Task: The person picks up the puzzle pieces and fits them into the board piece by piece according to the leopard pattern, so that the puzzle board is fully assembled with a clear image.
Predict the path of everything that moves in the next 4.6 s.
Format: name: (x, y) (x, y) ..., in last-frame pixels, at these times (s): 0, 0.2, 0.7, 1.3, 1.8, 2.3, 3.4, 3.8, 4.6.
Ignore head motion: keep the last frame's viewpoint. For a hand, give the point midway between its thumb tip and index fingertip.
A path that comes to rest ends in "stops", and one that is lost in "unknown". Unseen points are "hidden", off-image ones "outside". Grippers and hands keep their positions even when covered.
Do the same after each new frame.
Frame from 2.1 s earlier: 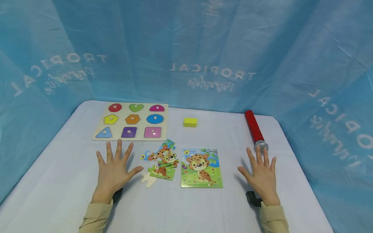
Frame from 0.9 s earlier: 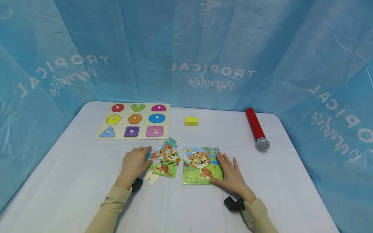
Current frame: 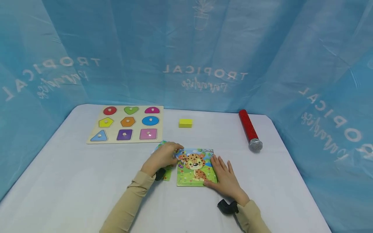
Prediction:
puzzle piece with leopard forehead and sky: (158, 151) (158, 151) (158, 151) (158, 151) (158, 151) (162, 150) (187, 151) (195, 153) (196, 155)
left hand: (176, 154) (180, 155) (182, 158) (173, 152) (157, 152) (160, 148) (187, 149) (193, 151) (193, 168)

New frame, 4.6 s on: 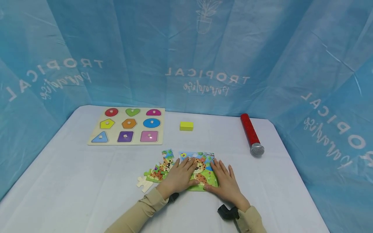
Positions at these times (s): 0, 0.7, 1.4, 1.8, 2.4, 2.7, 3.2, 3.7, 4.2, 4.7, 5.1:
blue corner puzzle piece with leafy branch: (168, 154) (168, 154) (167, 154) (164, 152) (204, 156) (209, 158) stops
left hand: (194, 171) (190, 167) (162, 154) (160, 151) (198, 156) (203, 158) (200, 165) (198, 167) (167, 163) (164, 162) (165, 160)

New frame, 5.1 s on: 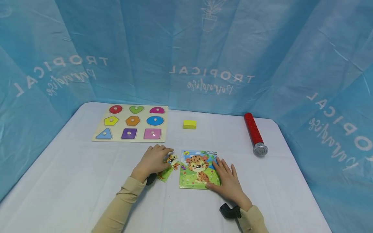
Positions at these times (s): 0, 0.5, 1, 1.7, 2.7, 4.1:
puzzle piece with leopard face: (172, 160) (173, 158) (201, 166) stops
left hand: (168, 157) (171, 157) (196, 171) (195, 169) (194, 165) (155, 149)

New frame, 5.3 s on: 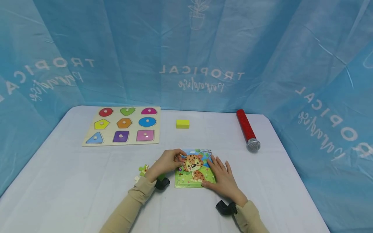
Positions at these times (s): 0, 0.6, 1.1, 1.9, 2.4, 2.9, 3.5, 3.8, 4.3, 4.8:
green and blue edge puzzle piece: (163, 164) (163, 164) (163, 164) (158, 162) (167, 155) (201, 165) (203, 168) stops
left hand: (181, 160) (182, 161) (168, 150) (157, 166) (165, 157) (196, 162) (193, 171) (196, 176) (196, 175) (162, 171)

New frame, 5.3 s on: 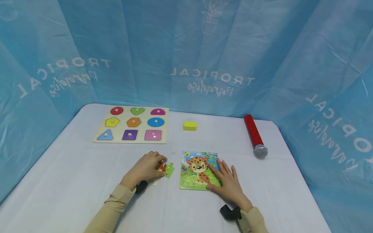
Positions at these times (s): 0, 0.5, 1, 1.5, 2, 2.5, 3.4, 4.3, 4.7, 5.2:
puzzle piece with leopard body: (161, 168) (172, 169) (203, 179) (200, 180) stops
green corner puzzle piece with leopard tail: (169, 170) (169, 170) (169, 170) (169, 170) (169, 170) (167, 170) (176, 169) (210, 177) (211, 179) (213, 180)
left hand: (161, 167) (175, 169) (202, 178) (192, 188) (194, 189) (165, 168) (172, 164) (203, 171) (201, 183) (203, 184)

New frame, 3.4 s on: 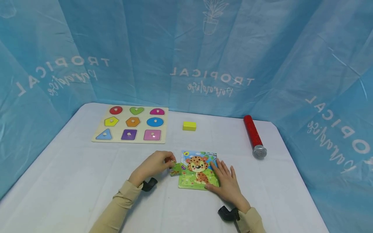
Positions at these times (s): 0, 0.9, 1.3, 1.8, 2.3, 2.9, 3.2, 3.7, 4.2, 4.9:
green corner puzzle piece with leopard tail: (176, 169) (209, 177) (211, 180) stops
grass corner puzzle piece with cream back: (152, 180) (152, 180) (152, 180) (152, 180) (152, 180) (152, 180) (152, 180) (153, 177) (155, 168) (184, 174)
left hand: (171, 164) (202, 172) (201, 183) (202, 184) (202, 184) (173, 162) (156, 169) (151, 176) (152, 169) (177, 169)

